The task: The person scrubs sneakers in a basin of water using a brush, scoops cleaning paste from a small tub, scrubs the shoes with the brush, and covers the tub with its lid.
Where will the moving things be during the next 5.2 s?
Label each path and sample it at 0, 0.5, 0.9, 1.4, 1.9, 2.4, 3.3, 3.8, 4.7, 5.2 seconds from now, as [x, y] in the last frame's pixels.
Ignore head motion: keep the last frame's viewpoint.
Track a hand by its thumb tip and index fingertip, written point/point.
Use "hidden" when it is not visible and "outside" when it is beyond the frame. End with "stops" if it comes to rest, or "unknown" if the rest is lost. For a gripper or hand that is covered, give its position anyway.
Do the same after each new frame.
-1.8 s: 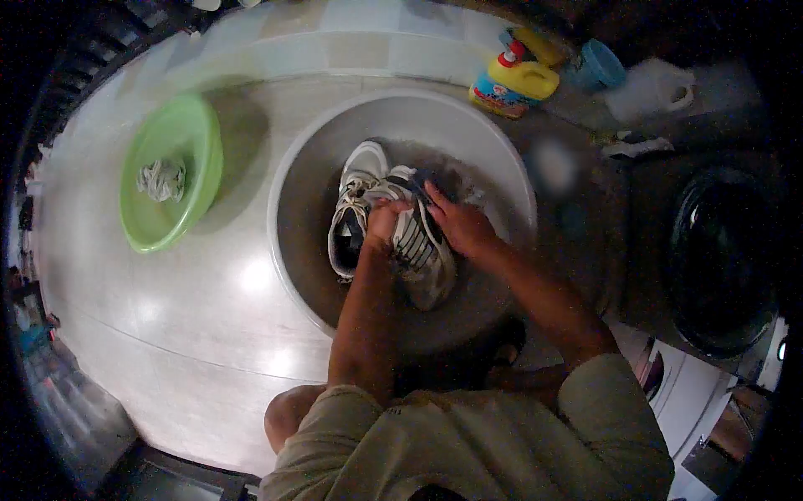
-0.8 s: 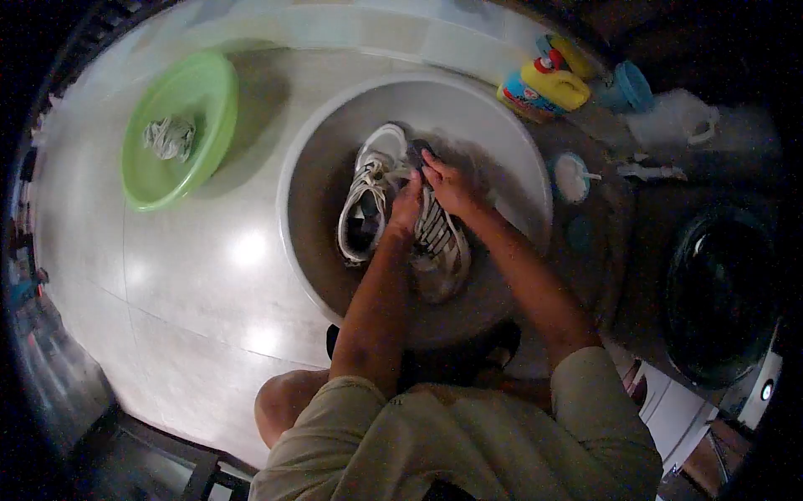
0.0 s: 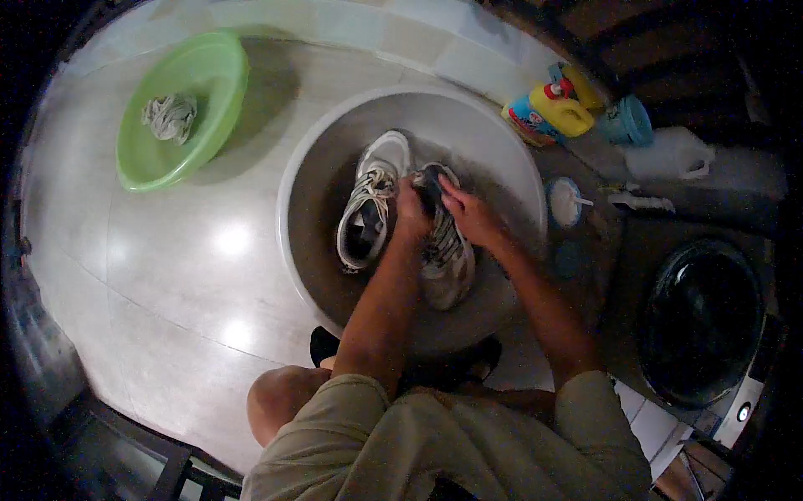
white sneaker: [444, 240] [453, 192] [447, 216] [450, 233] [459, 250] [484, 214] [436, 207] [445, 197] [459, 196] [456, 195]
dark scrubbing brush: [433, 187] [520, 179] [472, 184] [472, 228] [518, 204] [529, 211] [461, 207] [474, 202] [462, 242] [459, 229]
left hand: [409, 174]/[432, 167] [502, 191]/[495, 209] [506, 217]/[496, 226] [521, 254]/[519, 249] [519, 284]/[524, 262] [506, 287]/[497, 277] [459, 256]/[440, 246] [441, 239]/[445, 226] [473, 201]/[470, 199] [458, 219]/[460, 190]
right hand: [446, 203]/[441, 182] [538, 196]/[530, 168] [487, 206]/[472, 184] [491, 247]/[473, 230] [522, 238]/[528, 210] [523, 234]/[526, 233] [448, 222]/[452, 219] [466, 217]/[468, 209] [472, 270]/[463, 245] [463, 234]/[466, 224]

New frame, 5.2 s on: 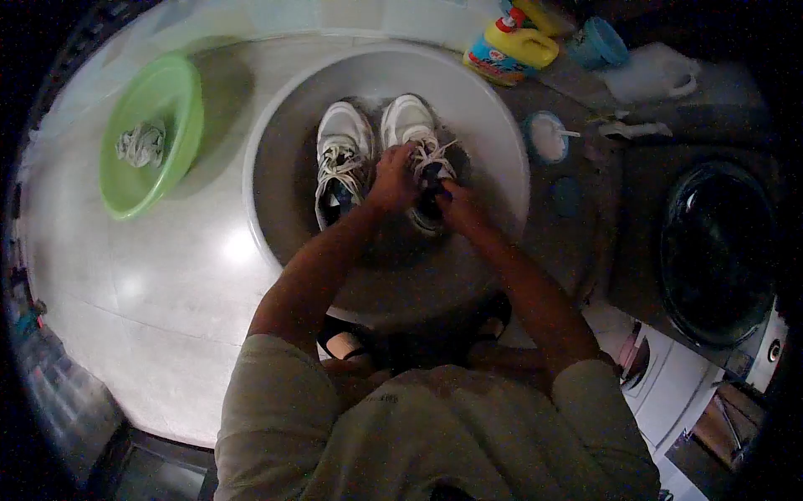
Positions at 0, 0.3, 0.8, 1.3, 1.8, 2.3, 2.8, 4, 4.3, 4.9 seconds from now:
white sneaker: [420, 155] [418, 152] [421, 152] [420, 152] [418, 145] [419, 140] [417, 138] [428, 137] stops
dark scrubbing brush: [434, 190] [439, 191] [448, 192] [447, 187] [447, 176] [439, 175] [442, 176] [446, 167] [444, 161] [443, 169]
left hand: [428, 180]/[423, 149] [427, 176]/[435, 146] [434, 161]/[436, 145] [434, 153]/[430, 144] [433, 147]/[431, 139] [436, 150]/[433, 142] [432, 146]/[429, 139] [437, 142]/[433, 134] [441, 142]/[434, 134] [433, 135]/[426, 128]
right hand: [438, 196]/[441, 184] [446, 198]/[447, 182] [467, 215]/[460, 203] [457, 201]/[455, 185] [460, 184]/[456, 170] [442, 195]/[437, 183] [463, 204]/[453, 188] [454, 187]/[446, 174] [446, 182]/[437, 166] [461, 184]/[447, 176]

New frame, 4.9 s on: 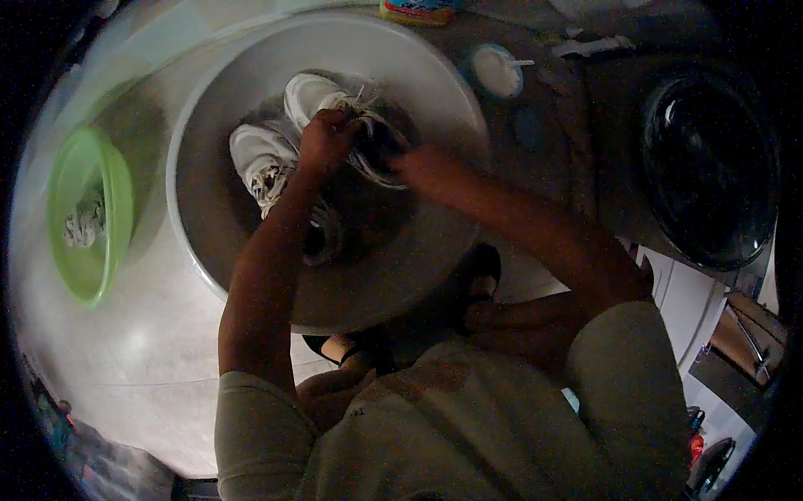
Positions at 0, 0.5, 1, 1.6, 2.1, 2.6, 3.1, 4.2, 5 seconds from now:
white sneaker: [348, 124] [345, 123] [345, 121] [345, 121] [339, 123] [332, 124] [328, 130] [331, 144] [332, 138]
dark scrubbing brush: [380, 155] [388, 156] [386, 155] [369, 140] [365, 141] [361, 143] hidden [367, 165] [358, 160]
left hand: [357, 123]/[347, 117] [358, 123]/[347, 126] [360, 127]/[352, 121] [361, 128]/[352, 125] [360, 127]/[353, 121] [353, 129]/[341, 134] [342, 133]/[339, 131] stops
right hand: [404, 167]/[387, 161] [413, 173]/[400, 166] [410, 173]/[400, 168] [373, 162]/[365, 152] [371, 160]/[363, 140] [362, 150]/[360, 139] [357, 144]/[359, 132] [378, 174]/[374, 166] [376, 173]/[367, 165]

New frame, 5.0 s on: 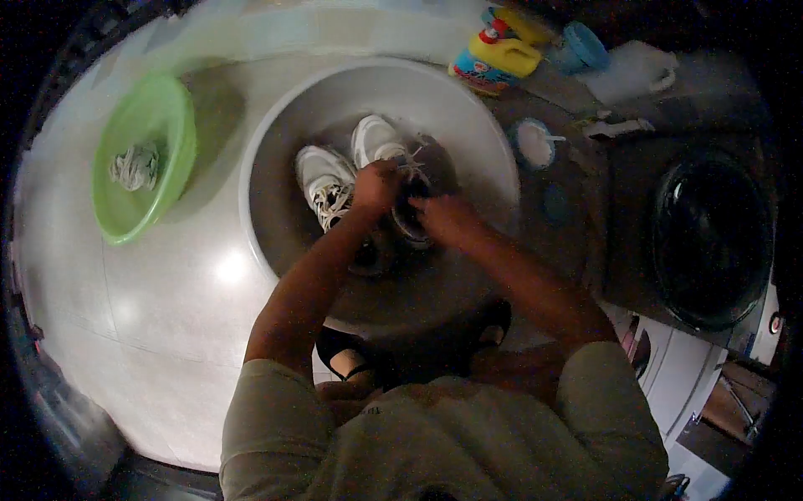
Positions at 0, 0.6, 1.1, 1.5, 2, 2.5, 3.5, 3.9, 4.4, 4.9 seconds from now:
white sneaker: [397, 175] [403, 165] [403, 166] [409, 166] [413, 173] [421, 173] [418, 173] [408, 173] stops
dark scrubbing brush: [412, 200] [419, 194] [443, 204] stops
round blue lid: [555, 203] [555, 203] [555, 203] [555, 203] [553, 191] [557, 191] [545, 133] [542, 135] [530, 139] [526, 141]
left hand: [405, 173]/[398, 172] [405, 172]/[399, 165] [403, 172]/[402, 164] [412, 178]/[408, 168] [408, 181]/[407, 171] [421, 184]/[416, 173] [413, 186]/[417, 173] [412, 189]/[408, 176] [418, 188]/[417, 174] [411, 185]/[411, 177]
right hand: [427, 212]/[420, 205] [433, 200]/[430, 182] [518, 152]/[511, 147] [586, 207]/[583, 208] [563, 200]/[560, 202] [569, 202]/[565, 202] [543, 158]/[544, 148] [541, 163]/[535, 156] [552, 155]/[557, 157] [534, 160]/[527, 160]

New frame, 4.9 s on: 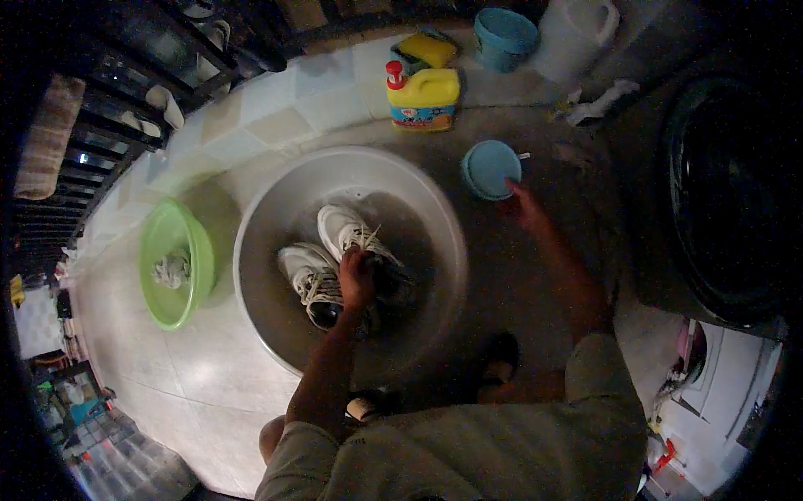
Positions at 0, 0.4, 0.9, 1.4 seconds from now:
round blue lid: [494, 169] [499, 174] [528, 137] [344, 30]
small blue tub of cleaning paste: [488, 173] [491, 178] [499, 144] [326, 60]
right hand: [506, 189]/[503, 188] [512, 188]/[507, 186] [545, 157]/[530, 154] [353, 43]/[362, 61]

